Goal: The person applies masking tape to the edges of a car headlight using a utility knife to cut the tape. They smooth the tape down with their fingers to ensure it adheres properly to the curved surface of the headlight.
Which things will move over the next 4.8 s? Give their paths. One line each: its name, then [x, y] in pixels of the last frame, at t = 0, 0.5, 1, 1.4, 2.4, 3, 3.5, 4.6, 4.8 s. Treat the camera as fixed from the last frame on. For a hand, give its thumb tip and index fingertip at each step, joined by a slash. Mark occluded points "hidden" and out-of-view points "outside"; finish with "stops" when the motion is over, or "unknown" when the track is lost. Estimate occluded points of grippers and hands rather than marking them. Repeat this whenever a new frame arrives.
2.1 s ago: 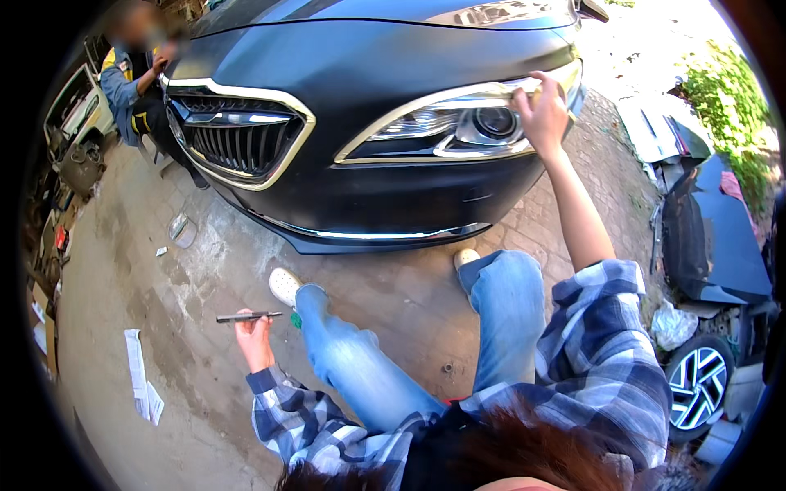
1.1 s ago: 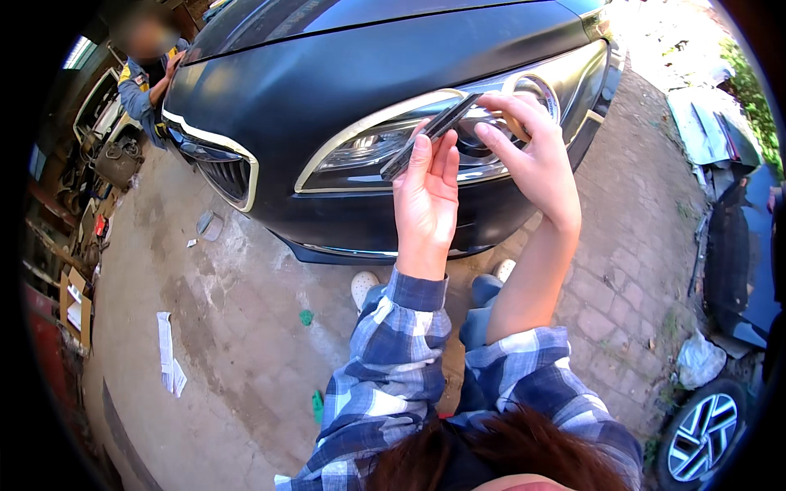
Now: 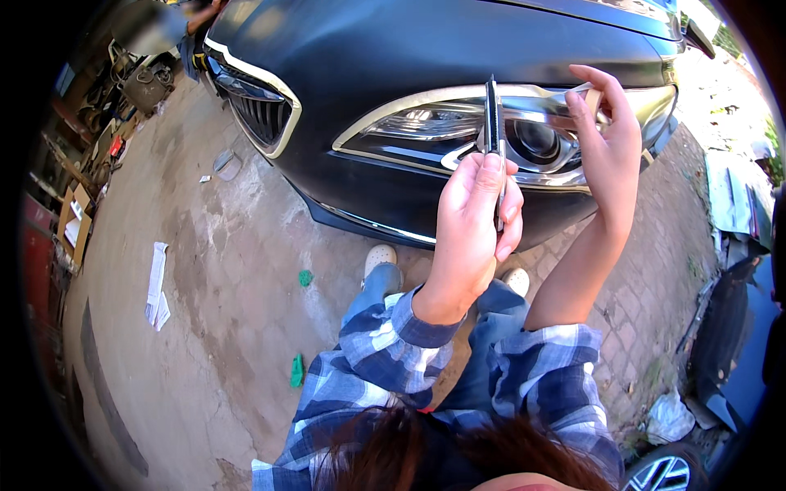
black and silver utility knife: [495, 150] [466, 200] [492, 203] [462, 163] [468, 155] [467, 154] [473, 153] [479, 151] [483, 151]
roll of cream masking tape: [592, 108] [589, 107] [597, 110] [599, 111] [605, 118] stops
left hand: [483, 153]/[513, 169] [466, 215]/[493, 124] [517, 201]/[531, 155] [481, 162]/[486, 129] [485, 152]/[487, 129] [483, 149]/[485, 128] [490, 149]/[491, 126] [498, 148]/[498, 125] [500, 148]/[501, 124]
right hand: [570, 93]/[571, 73] [568, 93]/[573, 71] [576, 89]/[580, 75] [579, 89]/[581, 76] [588, 100]/[592, 90] stops

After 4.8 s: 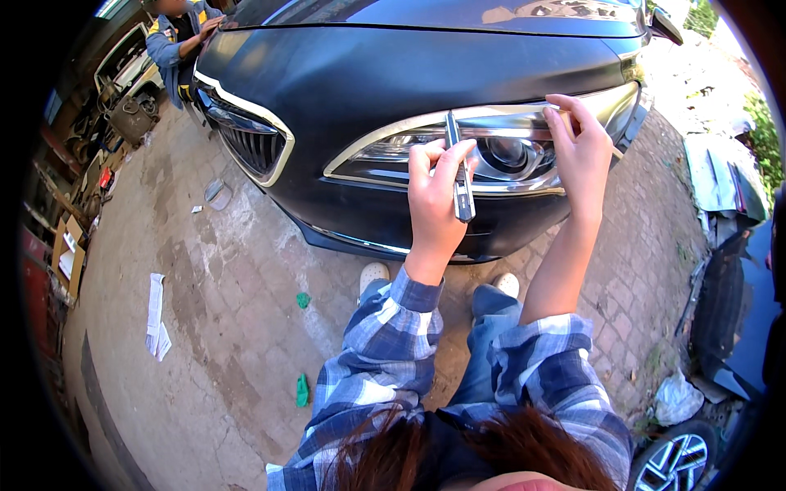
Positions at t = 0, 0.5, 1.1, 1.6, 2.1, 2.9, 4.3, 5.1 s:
black and silver utility knife: [459, 168] [452, 168] [467, 167] [467, 168] [466, 167] [465, 168] [476, 167] [481, 168]
roll of cream masking tape: [567, 125] [567, 125] [567, 125] [567, 126] [570, 135] [569, 155] hidden [572, 144]
left hand: [475, 164]/[473, 143] [469, 163]/[466, 144] [479, 165]/[479, 142] [480, 165]/[479, 142] [479, 163]/[479, 141] [481, 164]/[479, 144] [488, 165]/[488, 143] [494, 167]/[496, 145]
right hand: [550, 111]/[553, 103] [550, 111]/[552, 102] [550, 110]/[552, 101] [550, 112]/[550, 106] [550, 118]/[552, 117] [540, 139]/[543, 137] unknown

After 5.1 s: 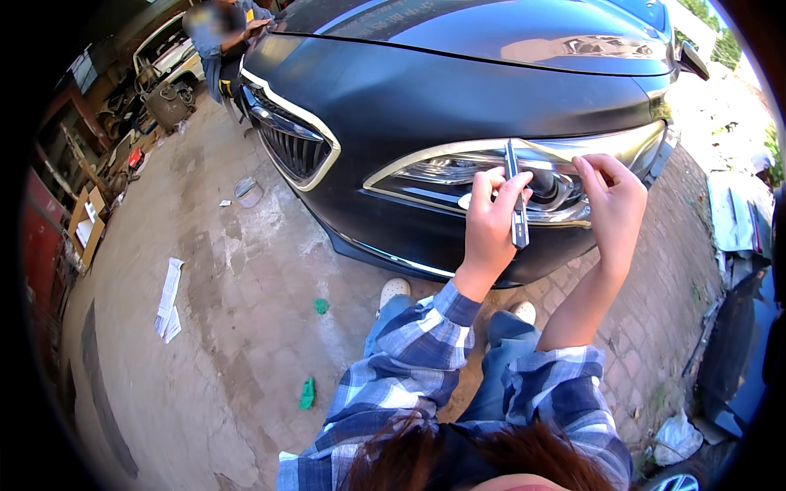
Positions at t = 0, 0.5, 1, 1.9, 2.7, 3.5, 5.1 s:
black and silver utility knife: [516, 196] [509, 199] [509, 205] [494, 199] [497, 197] [493, 196] [500, 209]
left hand: [527, 197]/[531, 176] [520, 195]/[520, 171] [520, 198]/[520, 175] [506, 191]/[500, 170] [504, 191]/[503, 168] [498, 190]/[499, 165] [503, 199]/[506, 178]
right hand: [581, 162]/[582, 162] [579, 161]/[581, 161] [577, 164]/[580, 164] [578, 151]/[583, 157] [577, 153]/[583, 155] [577, 153]/[582, 154] [574, 146]/[585, 153]

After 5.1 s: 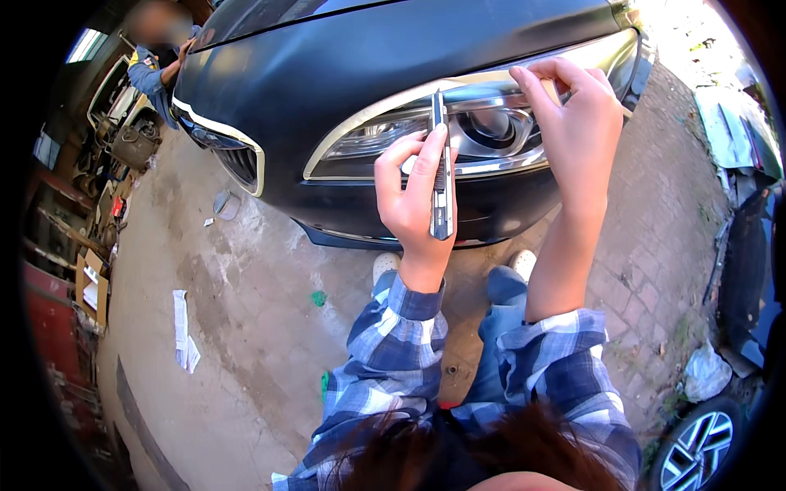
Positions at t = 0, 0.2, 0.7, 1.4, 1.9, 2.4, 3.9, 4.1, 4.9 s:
black and silver utility knife: [441, 168] [394, 237] [434, 149] [447, 151] [454, 154] [462, 153] [484, 148] stops
roll of cream masking tape: [550, 92] [545, 96] [545, 96] [542, 105] [551, 109] hidden hidden hidden hidden
left hand: [445, 156]/[438, 130] [410, 181]/[412, 166] [431, 146]/[426, 139] [440, 154]/[432, 151] [445, 161]/[437, 160] [456, 158]/[449, 151] [473, 157]/[462, 154] [471, 158]/[461, 156] [478, 157]/[465, 153]
right hand: [518, 71]/[535, 76] [514, 74]/[529, 72] [516, 76]/[532, 75] [506, 88]/[529, 90] [511, 92]/[533, 95] [521, 66]/[553, 67] stops

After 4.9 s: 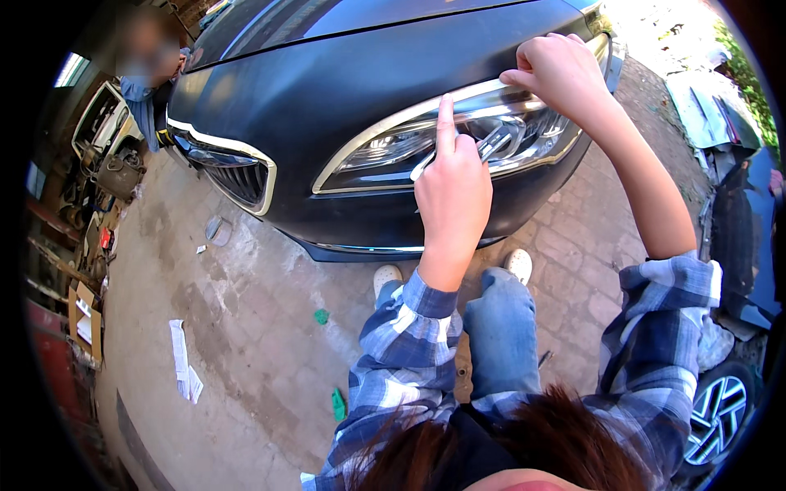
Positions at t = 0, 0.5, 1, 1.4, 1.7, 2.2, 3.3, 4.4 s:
black and silver utility knife: [481, 150] [496, 159] [541, 161] [555, 153] [626, 161] [581, 173] [554, 158] [484, 152]
roll of cream masking tape: hidden [542, 94] [552, 95] [560, 100] stops
left hand: [477, 159]/[466, 156] [501, 150]/[498, 144] [536, 121]/[571, 114] [538, 116]/[577, 110] [514, 115]/[573, 108] [539, 120]/[572, 109] [532, 118]/[572, 113] [512, 118]/[559, 100]
right hand: [510, 75]/[535, 72] [514, 87]/[533, 69] [541, 78]/[548, 54] [556, 176]/[562, 167] [613, 156]/[612, 150] [561, 164]/[575, 144] [560, 189]/[542, 192] [461, 150]/[468, 128]

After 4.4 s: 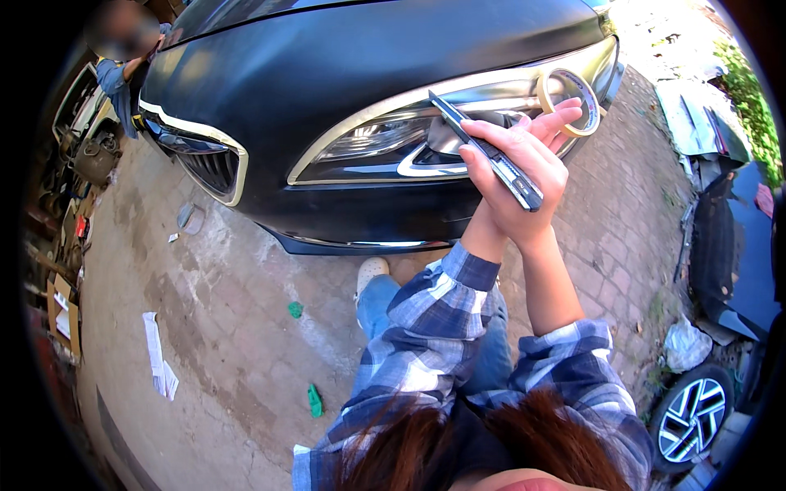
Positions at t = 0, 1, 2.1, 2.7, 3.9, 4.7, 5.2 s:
black and silver utility knife: [489, 152] [493, 142] [494, 144] hidden [508, 140] [517, 140] [518, 142]
left hand: [519, 116]/[569, 101] [514, 116]/[572, 106] [514, 118]/[569, 107] [513, 118]/[572, 110] [518, 126]/[571, 117] stops
right hand: [462, 148]/[473, 123] [473, 135]/[477, 116] [473, 138]/[479, 118] unknown

